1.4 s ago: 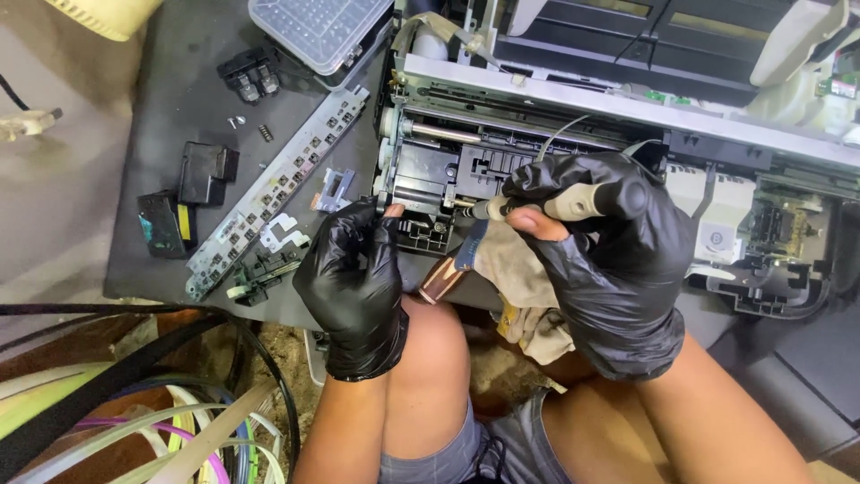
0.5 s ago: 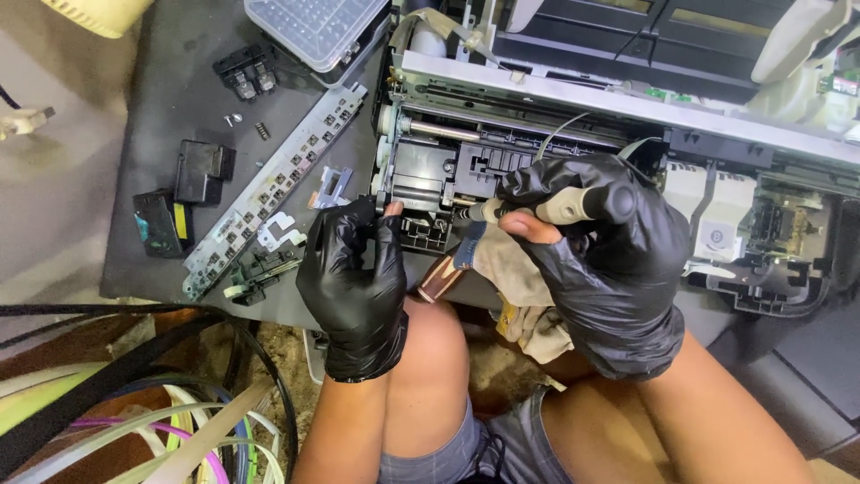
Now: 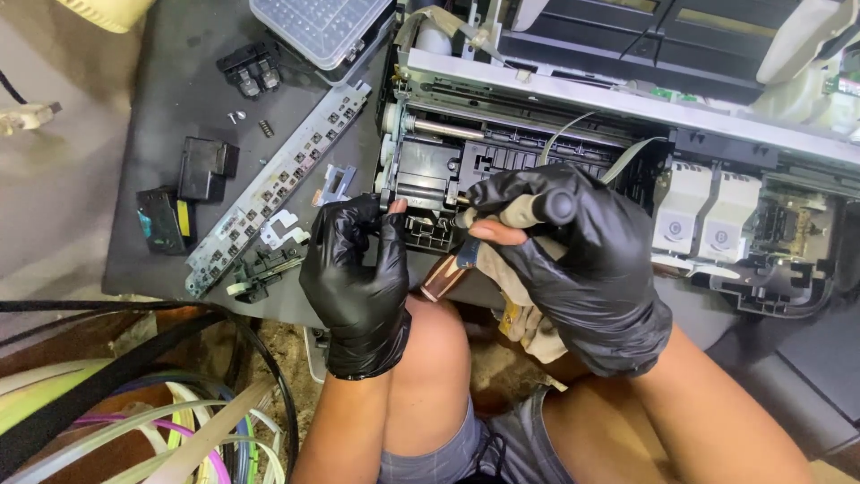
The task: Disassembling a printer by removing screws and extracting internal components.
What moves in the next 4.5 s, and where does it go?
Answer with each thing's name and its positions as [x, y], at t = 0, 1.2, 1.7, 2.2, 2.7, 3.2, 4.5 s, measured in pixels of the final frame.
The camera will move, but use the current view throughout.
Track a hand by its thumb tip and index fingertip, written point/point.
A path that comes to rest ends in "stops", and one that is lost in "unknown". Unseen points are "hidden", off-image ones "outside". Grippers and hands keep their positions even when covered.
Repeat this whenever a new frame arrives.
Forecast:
white and black precision screwdriver: [515, 212] [499, 217] [509, 216] [560, 206] [574, 197] [586, 200] [629, 213]
left hand: [389, 209]/[383, 207] [395, 208]/[384, 212] [394, 210]/[384, 211] [394, 211]/[363, 191] [439, 246]/[412, 231] [435, 245]/[432, 219] [451, 241]/[452, 210]
right hand: [482, 226]/[511, 196] [481, 233]/[510, 205] [480, 231]/[511, 194] [538, 204]/[585, 169] [565, 203]/[616, 175] [577, 201]/[620, 179] [678, 206]/[719, 202]

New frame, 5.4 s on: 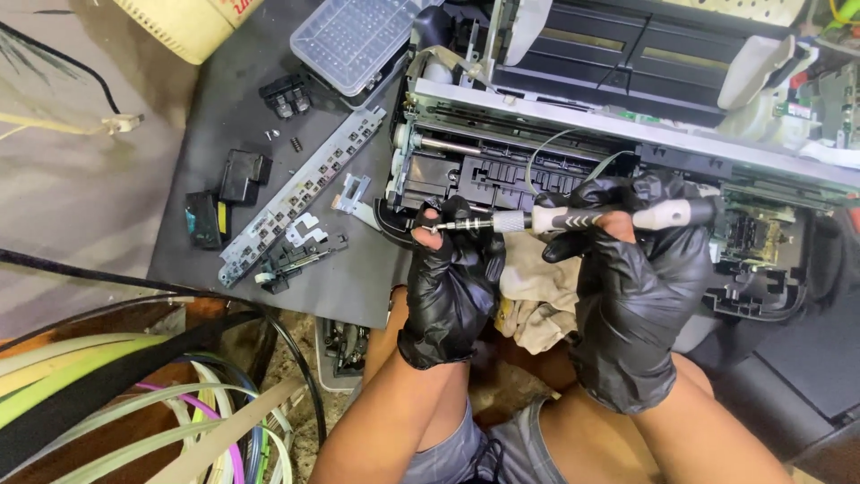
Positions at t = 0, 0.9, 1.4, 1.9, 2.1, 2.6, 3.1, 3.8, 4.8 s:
white and black precision screwdriver: [580, 219] [561, 217] [571, 213] [576, 218] [575, 220] [578, 219] [617, 206] [580, 205] [545, 208]
left hand: [428, 235]/[433, 215] [425, 221]/[430, 189] [433, 225]/[438, 193] [426, 230]/[426, 186] [432, 226]/[428, 201] [431, 220]/[439, 196] [435, 234]/[430, 211] [396, 221]/[386, 198] [396, 219]/[386, 202]
right hand: [610, 217]/[641, 202] [576, 234]/[625, 225] [577, 220]/[626, 217] [581, 226]/[637, 229] [577, 228]/[635, 225] [579, 229]/[635, 233] [637, 208]/[673, 191] [573, 213]/[619, 208] [533, 217]/[567, 213]

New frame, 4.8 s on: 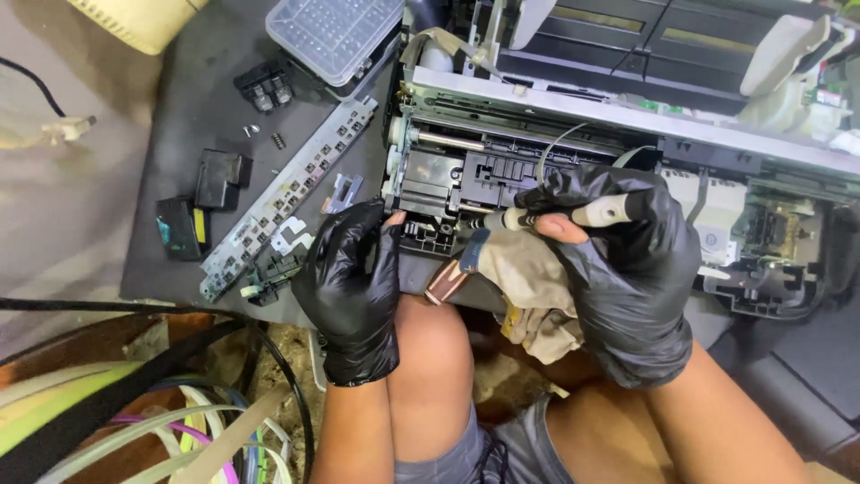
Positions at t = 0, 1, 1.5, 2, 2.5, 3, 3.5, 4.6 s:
white and black precision screwdriver: [558, 215] [517, 219] [511, 228] [504, 244] [507, 239] [495, 244] [489, 245] [480, 243]
right hand: [544, 224]/[583, 222] [478, 233]/[515, 222] [483, 247]/[501, 222] [494, 248]/[491, 228] [472, 249]/[492, 232] [485, 250]/[480, 226] [459, 248]/[488, 236] [456, 250]/[474, 228]

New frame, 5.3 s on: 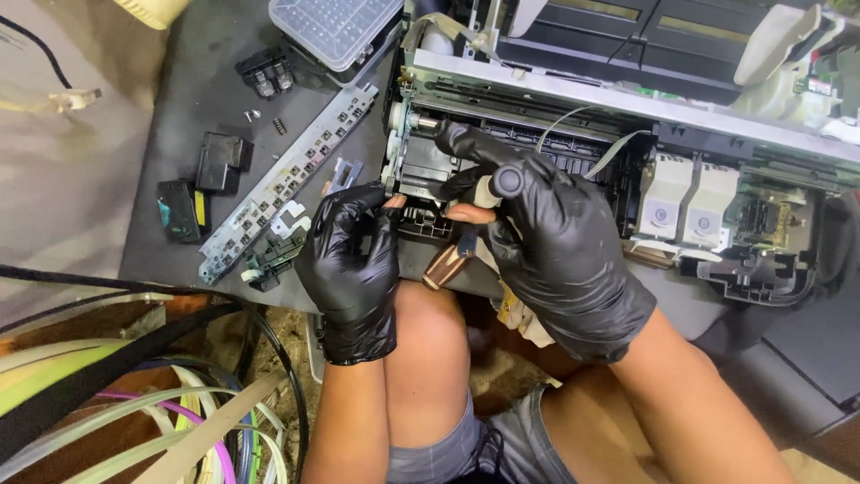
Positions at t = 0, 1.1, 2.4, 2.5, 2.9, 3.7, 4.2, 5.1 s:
white and black precision screwdriver: [488, 191] [483, 210] [480, 207] [474, 207] [490, 184] [456, 194] [459, 210] [462, 200]
left hand: [388, 210]/[380, 193] [386, 219]/[382, 193] [422, 220]/[403, 202] [443, 237]/[423, 195] [450, 231]/[455, 211] [437, 226]/[450, 197] [446, 225]/[456, 205] [440, 221]/[447, 184]
right hand: [491, 220]/[482, 160] [481, 224]/[465, 186] [423, 231]/[483, 200] [424, 210]/[485, 176] [466, 213]/[498, 157] [455, 236]/[462, 187] [422, 232]/[450, 165] [417, 241]/[435, 148]

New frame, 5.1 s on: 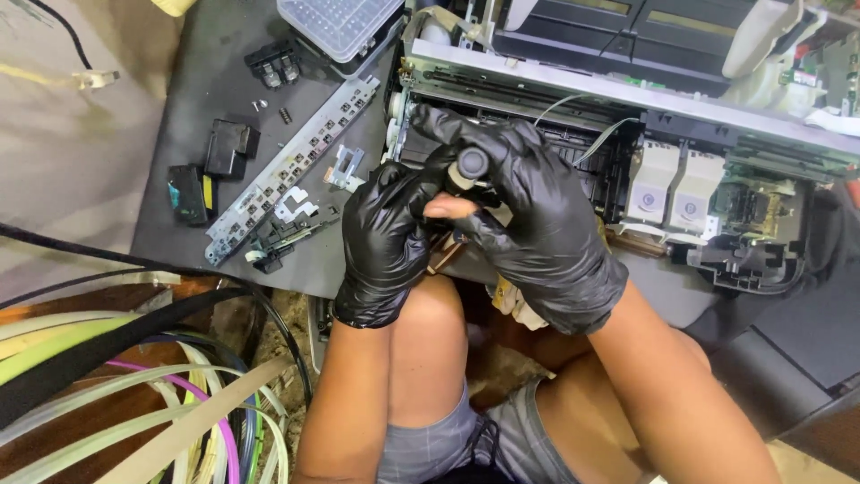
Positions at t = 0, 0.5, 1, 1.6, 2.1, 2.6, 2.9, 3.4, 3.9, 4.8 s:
white and black precision screwdriver: [464, 173] [459, 173] [472, 183] [483, 168] [477, 173] [478, 180] [457, 183] [450, 180] [454, 184] [462, 189]
left hand: [443, 197]/[450, 159] [422, 203]/[446, 153] [449, 208]/[451, 175] [465, 202]/[442, 184] [465, 198]/[457, 156] [447, 204]/[460, 165] [442, 213]/[441, 172] [439, 199]/[443, 167] [448, 205]/[442, 175] [373, 195]/[353, 154]
right hand: [420, 212]/[437, 118] [426, 195]/[468, 160] [436, 184]/[475, 168] [445, 169]/[505, 164] [450, 194]/[463, 145] [449, 195]/[483, 150] [423, 199]/[477, 154] [461, 205]/[451, 160] [423, 203]/[466, 175] [429, 209]/[466, 185]

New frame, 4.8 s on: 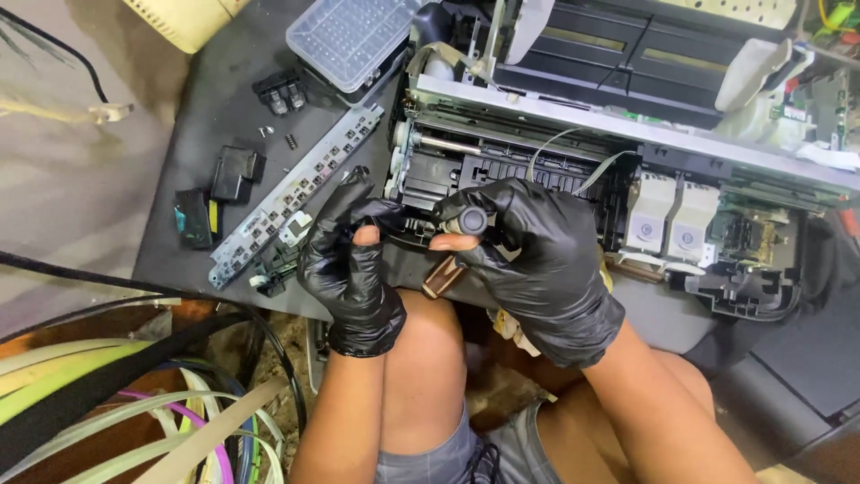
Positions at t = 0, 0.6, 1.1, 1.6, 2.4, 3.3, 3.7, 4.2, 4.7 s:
white and black precision screwdriver: [461, 225] [497, 204] [478, 237] [557, 186] [517, 141] [519, 137] [529, 138] [568, 155] [564, 178]
left hand: [376, 227]/[356, 188] [389, 197]/[367, 176] [399, 199]/[380, 183] [400, 199]/[391, 184] [391, 215]/[392, 189] [399, 206]/[399, 186] [407, 197]/[400, 182] [436, 209]/[420, 177] [435, 219]/[432, 184]
right hand: [429, 243]/[464, 221] [467, 219]/[499, 209] [454, 255]/[476, 225] [554, 200]/[571, 193] [519, 165]/[522, 143] [521, 149]/[522, 137] [526, 145]/[537, 131] [575, 149]/[601, 134] [582, 179]/[599, 159]

